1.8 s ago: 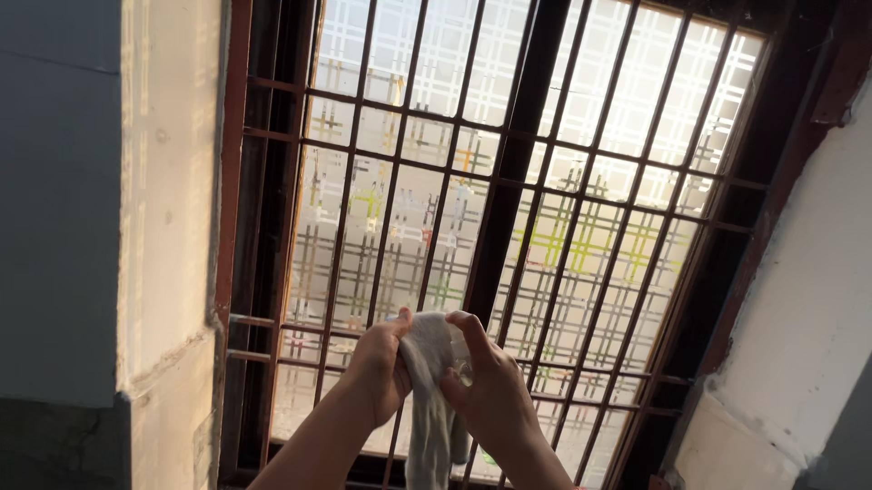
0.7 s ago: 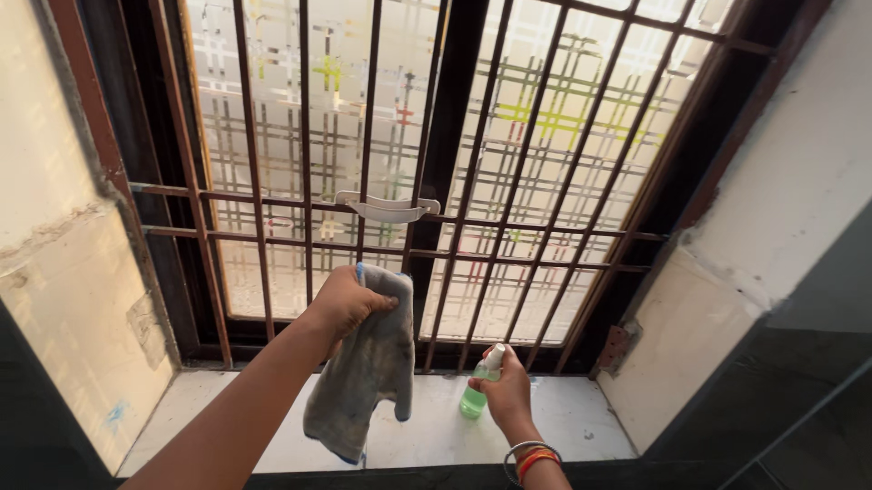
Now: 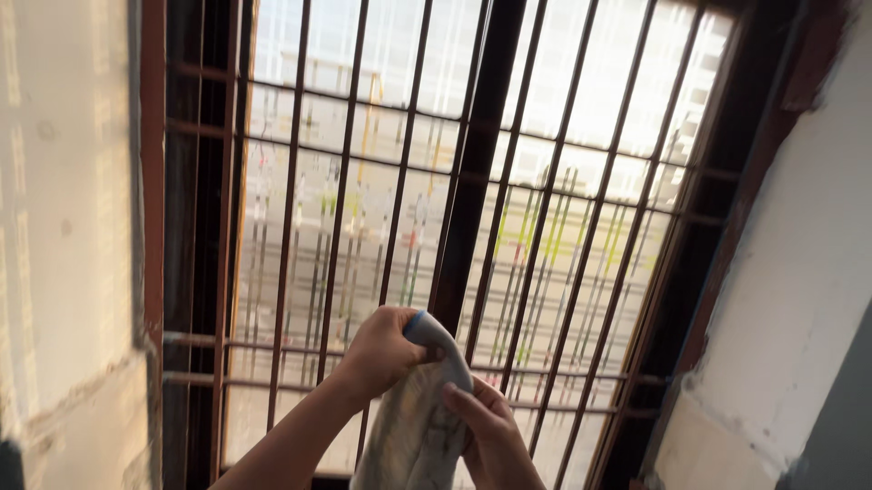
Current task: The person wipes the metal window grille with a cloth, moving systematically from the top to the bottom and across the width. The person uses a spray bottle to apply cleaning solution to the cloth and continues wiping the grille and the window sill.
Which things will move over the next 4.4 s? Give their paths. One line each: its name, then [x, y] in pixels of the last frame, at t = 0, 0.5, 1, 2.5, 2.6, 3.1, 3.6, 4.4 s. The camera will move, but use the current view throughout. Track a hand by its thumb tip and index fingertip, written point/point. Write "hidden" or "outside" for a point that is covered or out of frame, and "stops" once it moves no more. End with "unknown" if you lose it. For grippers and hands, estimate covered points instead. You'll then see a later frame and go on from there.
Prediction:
grey and blue checked cloth: [420, 415] [497, 280] [514, 176] [376, 10] [330, 12] [321, 40] [327, 35] [318, 44]
left hand: [439, 354]/[442, 345] [452, 219]/[449, 162] [469, 206]/[464, 152] [284, 76]/[280, 67] [283, 75]/[279, 62] [268, 79]/[279, 56] [258, 89]/[275, 64] [250, 87]/[269, 54]
right hand: [452, 386]/[436, 380] [502, 227]/[500, 229] [483, 135]/[488, 111] outside outside [284, 44]/outside [306, 52]/outside [274, 61]/[260, 1]

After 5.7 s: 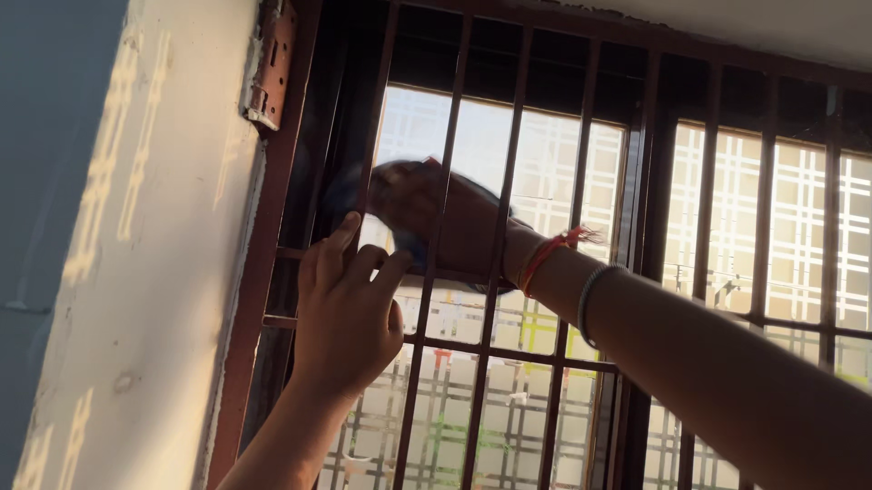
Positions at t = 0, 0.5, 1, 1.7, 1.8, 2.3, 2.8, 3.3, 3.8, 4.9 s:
grey and blue checked cloth: [429, 225] [427, 196] [425, 210] [457, 233] [481, 205] [488, 199] [506, 189] [500, 215] [537, 204] [510, 233]
left hand: [379, 291]/[398, 260] [348, 280]/[334, 223] [356, 272]/[347, 254] [404, 212]/[375, 182] [393, 215]/[371, 166] [420, 206]/[404, 187] [413, 209]/[415, 191] [447, 196]/[431, 141] [442, 195]/[439, 160] [468, 183]/[448, 119]
right hand: [405, 249]/[368, 195] [401, 193]/[393, 141] [390, 225]/[361, 182] [423, 227]/[414, 190] [473, 184]/[476, 162] [458, 191]/[464, 141] [503, 162]/[529, 122] [432, 224]/[426, 168] [522, 172]/[561, 156] [453, 224]/[440, 185]

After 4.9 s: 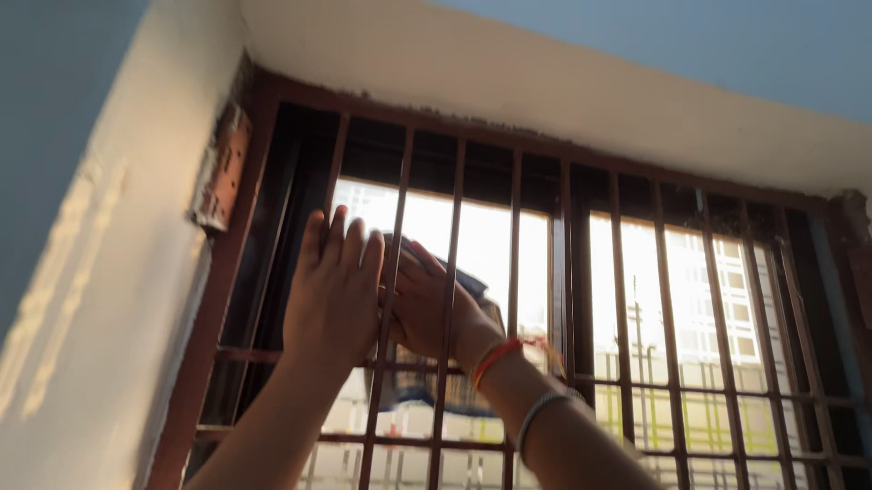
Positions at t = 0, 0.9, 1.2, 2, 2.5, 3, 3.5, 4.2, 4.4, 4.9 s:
grey and blue checked cloth: [436, 327] [426, 334] [447, 297] [451, 311] [437, 331] [451, 322] [444, 310] [449, 305] [439, 299] [443, 298]
left hand: [390, 284]/[370, 226] [388, 260]/[382, 209] [392, 272]/[381, 215] [393, 288]/[380, 231] [391, 302]/[386, 246] [350, 300]/[345, 264] [320, 304]/[356, 261] [309, 301]/[345, 248] [305, 303]/[348, 239] [384, 297]/[382, 238]
right hand: [380, 320]/[368, 281] [380, 312]/[373, 279] [447, 253]/[482, 231] [432, 285]/[492, 226] [390, 305]/[402, 272] [411, 297]/[416, 261] [435, 248]/[474, 214] [459, 245]/[504, 230] [403, 267]/[438, 215] [404, 269]/[417, 236]

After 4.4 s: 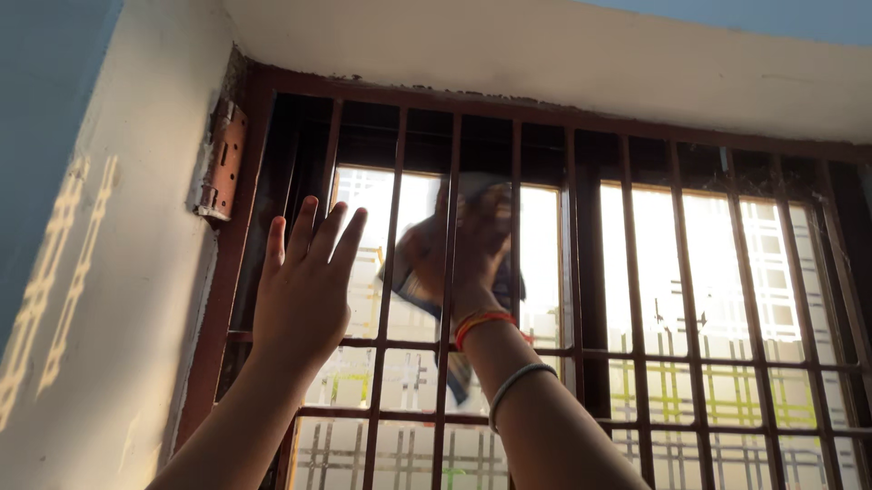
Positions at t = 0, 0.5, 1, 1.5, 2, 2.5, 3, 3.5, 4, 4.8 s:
grey and blue checked cloth: [452, 269] [456, 269] [470, 268] [434, 280] [442, 283] [449, 275] [426, 246] [433, 258] [461, 241] [462, 244]
left hand: [319, 275]/[356, 213] [394, 268]/[390, 211] [374, 250]/[385, 217] [329, 262]/[328, 182] [323, 249]/[323, 176] [321, 255]/[323, 180] [330, 264]/[321, 180] [314, 265]/[313, 184] [311, 261]/[314, 177] [320, 270]/[322, 183]
right hand: [416, 240]/[448, 187] [415, 241]/[428, 208] [427, 229]/[476, 189] [383, 278]/[390, 237] [392, 265]/[406, 218] [461, 218]/[511, 201] [364, 239]/[373, 190] [414, 216]/[433, 180] [468, 169]/[504, 165] [459, 189]/[497, 156]

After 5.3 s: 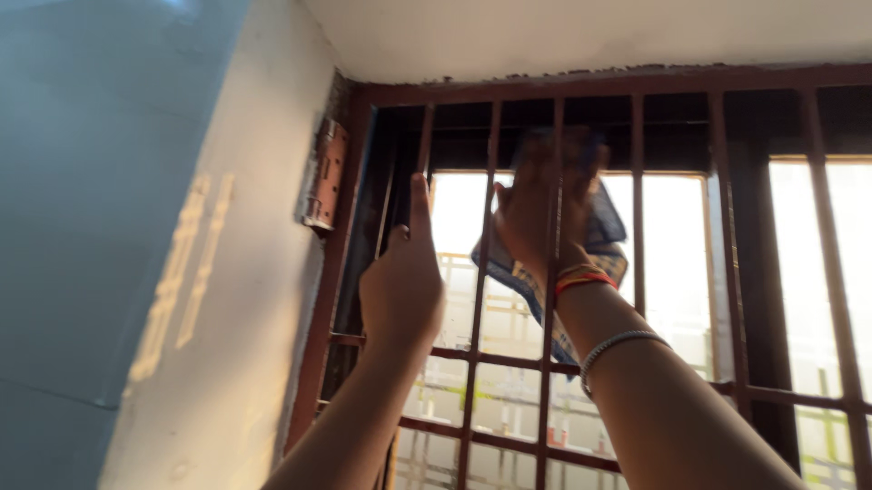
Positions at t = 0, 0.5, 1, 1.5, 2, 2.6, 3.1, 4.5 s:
grey and blue checked cloth: [556, 245] [568, 222] [562, 229] [560, 226] [572, 213] [547, 213] [575, 213] [551, 271]
left hand: [407, 266]/[406, 183] [434, 243]/[438, 173] [463, 184]/[482, 120] [483, 189]/[501, 118] [464, 168]/[465, 112] [480, 171]/[474, 115] [463, 172]/[467, 120] [486, 222]/[489, 188]
right hand: [497, 194]/[536, 146] [572, 156]/[611, 118] [572, 158]/[630, 134] [516, 159]/[543, 113] [596, 123]/[651, 100] [489, 171]/[485, 121] [583, 138]/[651, 112] [572, 173]/[558, 161]

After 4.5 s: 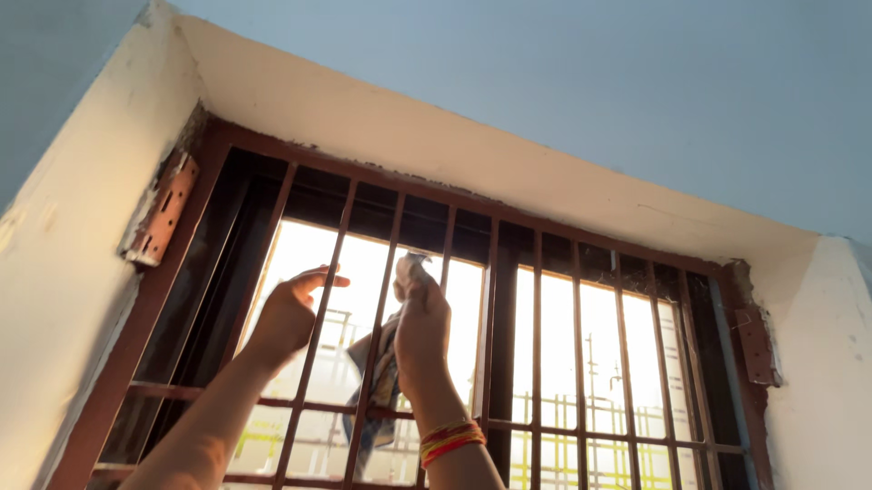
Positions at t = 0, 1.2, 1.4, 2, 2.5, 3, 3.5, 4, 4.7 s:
grey and blue checked cloth: [384, 361] [634, 344] [698, 377] [688, 352] [678, 388] [736, 479] outside outside [519, 367]
left hand: [332, 304]/[340, 271] [517, 305]/[492, 254] [513, 307]/[493, 252] [610, 310]/[610, 259] [582, 326]/[593, 280] [596, 371]/[600, 331] [526, 403]/[514, 420] [434, 390]/[425, 396] [486, 375]/[476, 323]
right hand: [416, 278]/[406, 263] [628, 291]/[630, 266] [688, 327]/[701, 287] [659, 282]/[681, 270] [668, 319]/[666, 308] [767, 397]/[719, 388] [620, 446]/[601, 439] [577, 430]/[543, 412] [524, 308]/[524, 289]

